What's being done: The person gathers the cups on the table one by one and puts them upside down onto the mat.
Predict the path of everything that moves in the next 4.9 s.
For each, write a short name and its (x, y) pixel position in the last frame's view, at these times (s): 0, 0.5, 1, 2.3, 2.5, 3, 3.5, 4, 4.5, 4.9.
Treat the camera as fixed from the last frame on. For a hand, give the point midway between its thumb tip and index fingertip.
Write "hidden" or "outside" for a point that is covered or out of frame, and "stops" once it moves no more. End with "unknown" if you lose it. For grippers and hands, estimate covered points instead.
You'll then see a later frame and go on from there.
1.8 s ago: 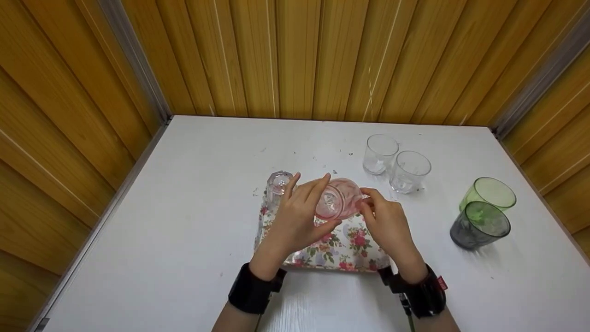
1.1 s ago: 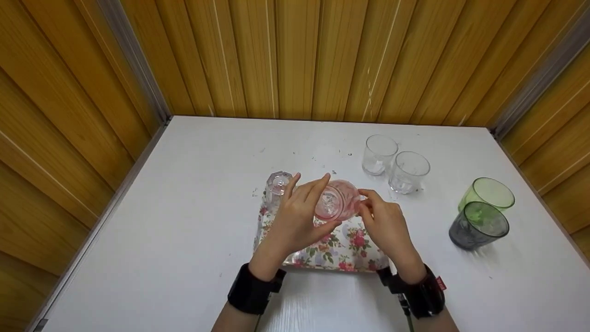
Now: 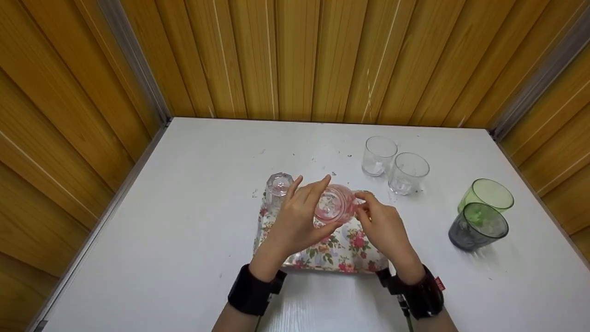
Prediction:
pink translucent glass cup: (335, 204) (334, 204) (332, 205) (331, 207) (329, 206) (326, 206) stops
right hand: (361, 205) (360, 208) (357, 211) (367, 207) (375, 205) (393, 202) (411, 203) (422, 202) (435, 202) (451, 205)

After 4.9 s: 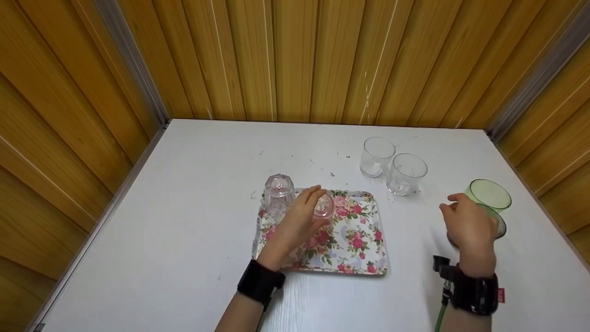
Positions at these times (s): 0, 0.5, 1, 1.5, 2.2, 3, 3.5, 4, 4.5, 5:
dark gray glass cup: (476, 227) (476, 227) (476, 227) (476, 227) (474, 227) (475, 227) (470, 227) (455, 222) (442, 199) (422, 195)
left hand: (332, 208) (330, 214) (330, 213) (329, 210) (330, 211) (328, 205) (326, 204) (323, 199) (333, 195) (356, 211)
right hand: (449, 205) (460, 207) (462, 209) (466, 221) (466, 230) (465, 230) (458, 231) (465, 222) (454, 199) (435, 195)

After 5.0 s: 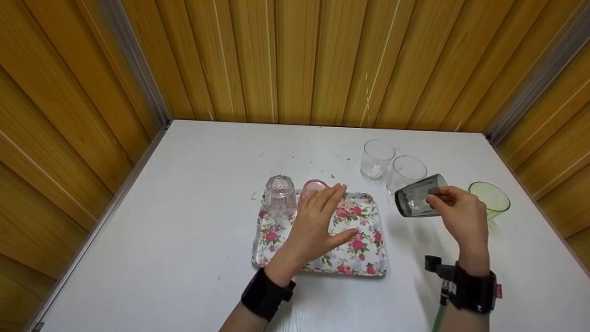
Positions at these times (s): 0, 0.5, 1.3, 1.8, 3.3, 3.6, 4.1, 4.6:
dark gray glass cup: (421, 196) (394, 196) (370, 202) (363, 205) (361, 204) stops
right hand: (435, 197) (409, 198) (388, 206) (384, 209) (384, 201) stops

